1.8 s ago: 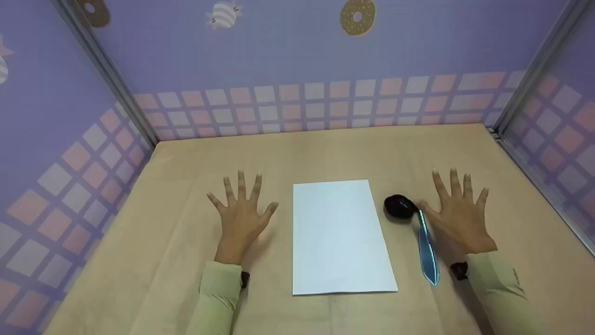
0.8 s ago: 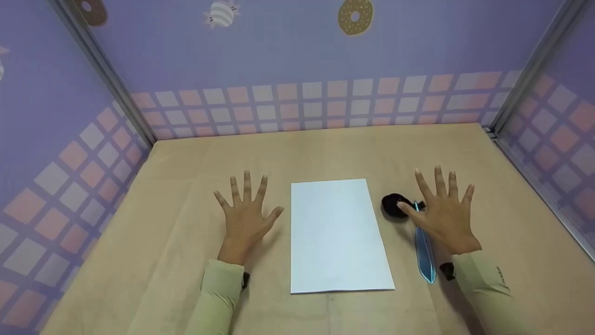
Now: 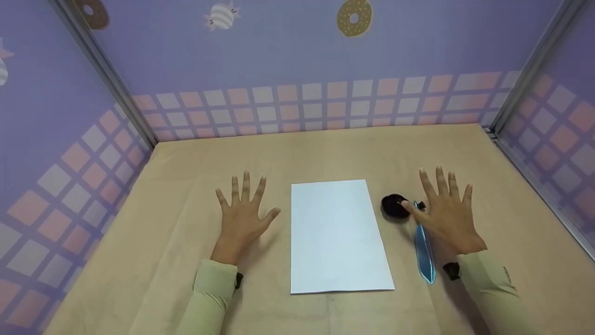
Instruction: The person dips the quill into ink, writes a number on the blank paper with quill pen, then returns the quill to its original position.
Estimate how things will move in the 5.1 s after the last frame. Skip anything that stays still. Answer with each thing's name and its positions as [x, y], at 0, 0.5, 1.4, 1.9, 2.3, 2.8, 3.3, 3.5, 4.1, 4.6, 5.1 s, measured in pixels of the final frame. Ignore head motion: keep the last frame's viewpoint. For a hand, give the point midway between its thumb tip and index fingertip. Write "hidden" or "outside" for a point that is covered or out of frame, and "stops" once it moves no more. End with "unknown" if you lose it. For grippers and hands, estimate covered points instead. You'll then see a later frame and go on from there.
left hand: [269, 189] [274, 201] [291, 223] unknown
right hand: [409, 184] [409, 190] [402, 198] [407, 199] [415, 205] [419, 211] [418, 213] [417, 214] [416, 214] stops

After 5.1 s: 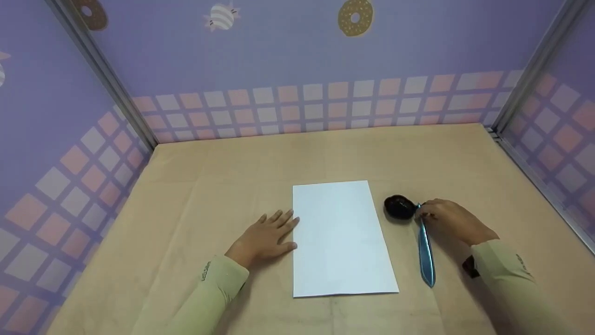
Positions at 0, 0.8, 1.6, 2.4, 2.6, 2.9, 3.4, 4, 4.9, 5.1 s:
blue feather quill pen: [425, 248] [430, 236] [439, 220] [450, 218] [452, 219] [455, 219] [456, 212] [452, 205] [440, 194] [437, 192]
right hand: [416, 217] [416, 212] [420, 209] [424, 204] [425, 205] [420, 208] [418, 207] [412, 205] [402, 201] [401, 200]

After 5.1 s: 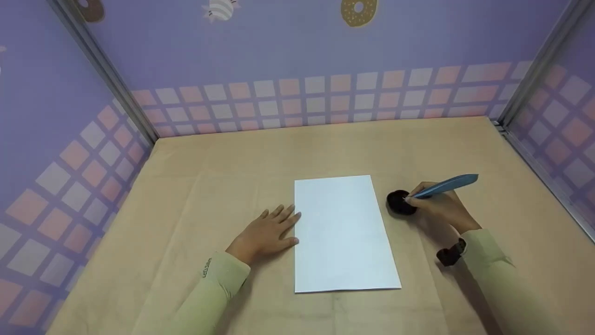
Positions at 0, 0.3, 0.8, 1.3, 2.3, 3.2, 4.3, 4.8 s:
blue feather quill pen: [442, 187] [437, 185] [433, 185] [434, 183] [432, 178] [409, 174] [386, 175] [380, 175]
right hand: [404, 195] [401, 195] [399, 197] [400, 195] [394, 186] [373, 179] [356, 177] [352, 178]

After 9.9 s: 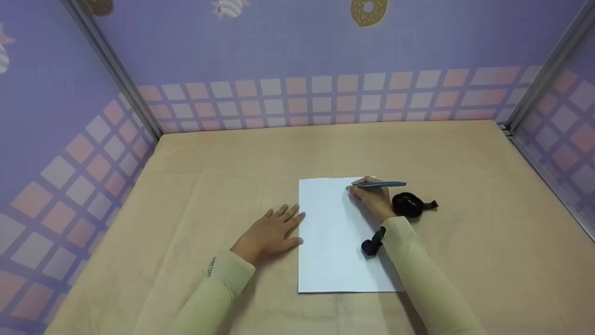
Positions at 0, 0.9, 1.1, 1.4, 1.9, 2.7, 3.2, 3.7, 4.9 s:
blue feather quill pen: [378, 185] [376, 188] [375, 189] [375, 190] [374, 190] [371, 191] [367, 192] [364, 193] [359, 199]
right hand: [348, 185] [345, 185] [344, 185] [345, 186] [344, 186] [340, 188] [337, 190] [333, 192] [326, 200]

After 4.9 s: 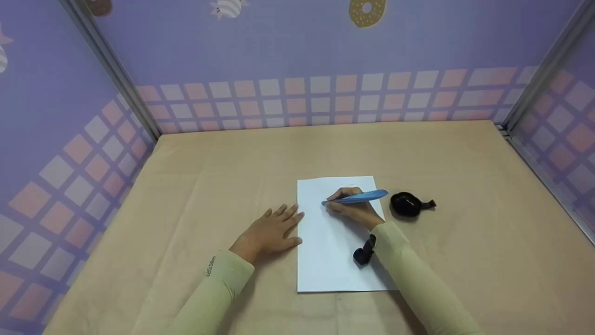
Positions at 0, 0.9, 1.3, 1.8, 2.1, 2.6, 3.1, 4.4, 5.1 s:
blue feather quill pen: [357, 198] [354, 202] [352, 203] [350, 205] [349, 206] [347, 208] [346, 210] [345, 216] [345, 219]
right hand: [324, 200] [320, 205] [319, 207] [317, 209] [316, 211] [314, 215] [314, 219] [314, 229] [317, 236]

